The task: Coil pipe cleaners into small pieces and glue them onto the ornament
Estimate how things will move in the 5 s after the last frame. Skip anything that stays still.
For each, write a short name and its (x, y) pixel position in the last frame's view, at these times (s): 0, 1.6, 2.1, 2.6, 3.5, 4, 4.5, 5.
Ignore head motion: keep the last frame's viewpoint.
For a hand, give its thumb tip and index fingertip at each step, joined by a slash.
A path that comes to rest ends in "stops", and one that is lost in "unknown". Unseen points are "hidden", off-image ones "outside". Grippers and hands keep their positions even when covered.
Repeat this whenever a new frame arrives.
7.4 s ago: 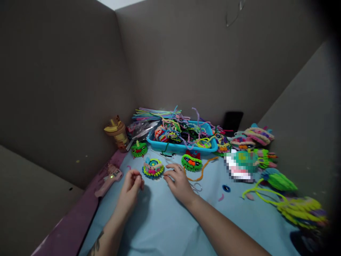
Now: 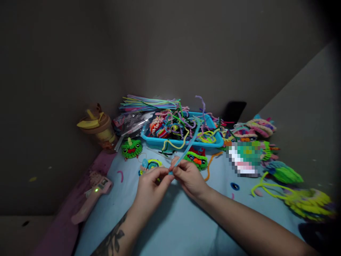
light blue pipe cleaner: (190, 145) (151, 160) (150, 150) (157, 121) (171, 124) (172, 120) (164, 111) (174, 118)
left hand: (171, 175)/(173, 177) (164, 167)/(158, 177) (159, 151)/(155, 163) (174, 121)/(168, 133) (183, 128)/(174, 138) (183, 129)/(177, 140) (185, 142)/(176, 150) (182, 146)/(176, 155)
right hand: (173, 169)/(171, 171) (165, 179)/(167, 174) (175, 167)/(175, 158) unknown

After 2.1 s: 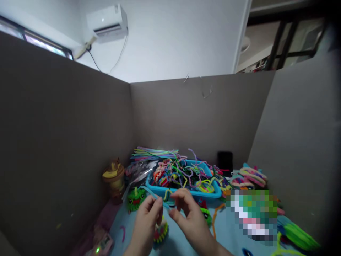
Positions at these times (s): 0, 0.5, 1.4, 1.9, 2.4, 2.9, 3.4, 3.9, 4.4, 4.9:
light blue pipe cleaner: (156, 197) (161, 174) (170, 176) (171, 173) (166, 166) (173, 170) (172, 164) (175, 160) (158, 161) (161, 158)
left hand: (162, 198)/(159, 211) (170, 176)/(168, 183) (178, 179)/(173, 187) (178, 180)/(175, 189) (180, 191)/(175, 198) (180, 195)/(176, 203) (176, 200)/(174, 208) (178, 192)/(178, 197) (176, 188)/(174, 196) (177, 187)/(177, 193)

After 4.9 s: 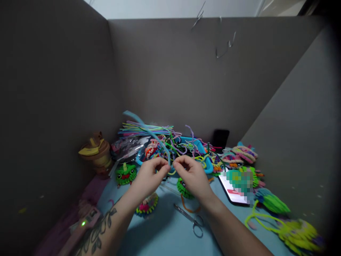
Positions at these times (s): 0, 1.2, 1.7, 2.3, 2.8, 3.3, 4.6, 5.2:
light blue pipe cleaner: (152, 134) (170, 133) (172, 130) (172, 136) (187, 139) (187, 137) (209, 187) (210, 166)
left hand: (170, 166)/(169, 172) (172, 173)/(172, 177) (173, 173)/(170, 179) (176, 172)/(169, 167) (175, 174)/(171, 176) (173, 172)/(172, 176) (170, 163)/(164, 163) (171, 164)/(168, 164)
right hand: (174, 163)/(174, 167) (175, 162)/(179, 168) (175, 162)/(180, 169) (172, 164)/(175, 169) (174, 164)/(173, 165) (172, 165)/(173, 167) (171, 169)/(169, 168) (176, 164)/(172, 165)

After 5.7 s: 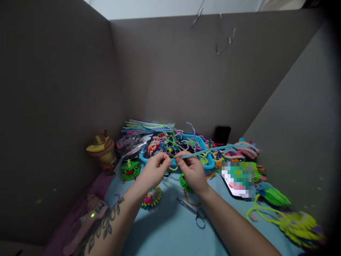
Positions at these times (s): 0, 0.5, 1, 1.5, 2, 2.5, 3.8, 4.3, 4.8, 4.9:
light blue pipe cleaner: (205, 151) (194, 140) (201, 145) (195, 174) (183, 184) (199, 167) (199, 153) (201, 163) (186, 176) (185, 176)
left hand: (174, 159)/(169, 166) (178, 163)/(175, 172) (176, 164)/(172, 167) (171, 156)/(168, 159) (174, 159)/(167, 160) (176, 159)/(173, 160) (179, 168)/(179, 171) (177, 162)/(174, 166) (174, 158)/(168, 160) (173, 158)/(167, 158)
right hand: (176, 158)/(175, 160) (176, 158)/(175, 160) (180, 156)/(179, 157) (175, 163)/(173, 163) (172, 167)/(170, 164) (179, 160)/(175, 158) (178, 163)/(177, 165) (181, 160)/(180, 162) (176, 167)/(169, 162) (176, 168)/(169, 162)

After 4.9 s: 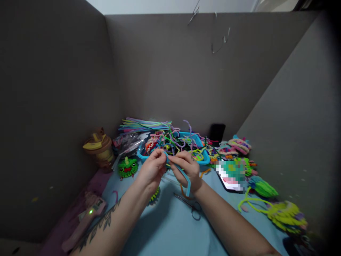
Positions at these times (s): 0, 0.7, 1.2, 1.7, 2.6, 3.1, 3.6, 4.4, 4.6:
light blue pipe cleaner: (181, 171) (178, 173) (185, 164) (191, 159) (175, 158) (171, 166) (171, 166) (166, 157) (168, 158)
left hand: (170, 153)/(164, 154) (169, 154)/(164, 157) (169, 152)/(169, 154) (174, 165)/(178, 166) (168, 153)/(165, 154) (169, 153)/(163, 156) (171, 155)/(165, 157) (165, 158)/(164, 162) (165, 160)/(164, 163)
right hand: (173, 163)/(166, 158) (172, 165)/(168, 160) (176, 159)/(174, 157) (175, 163)/(175, 162) (175, 161)/(172, 159) (170, 166)/(165, 160) (169, 165)/(167, 163) (172, 158)/(169, 159) (174, 156)/(172, 158)

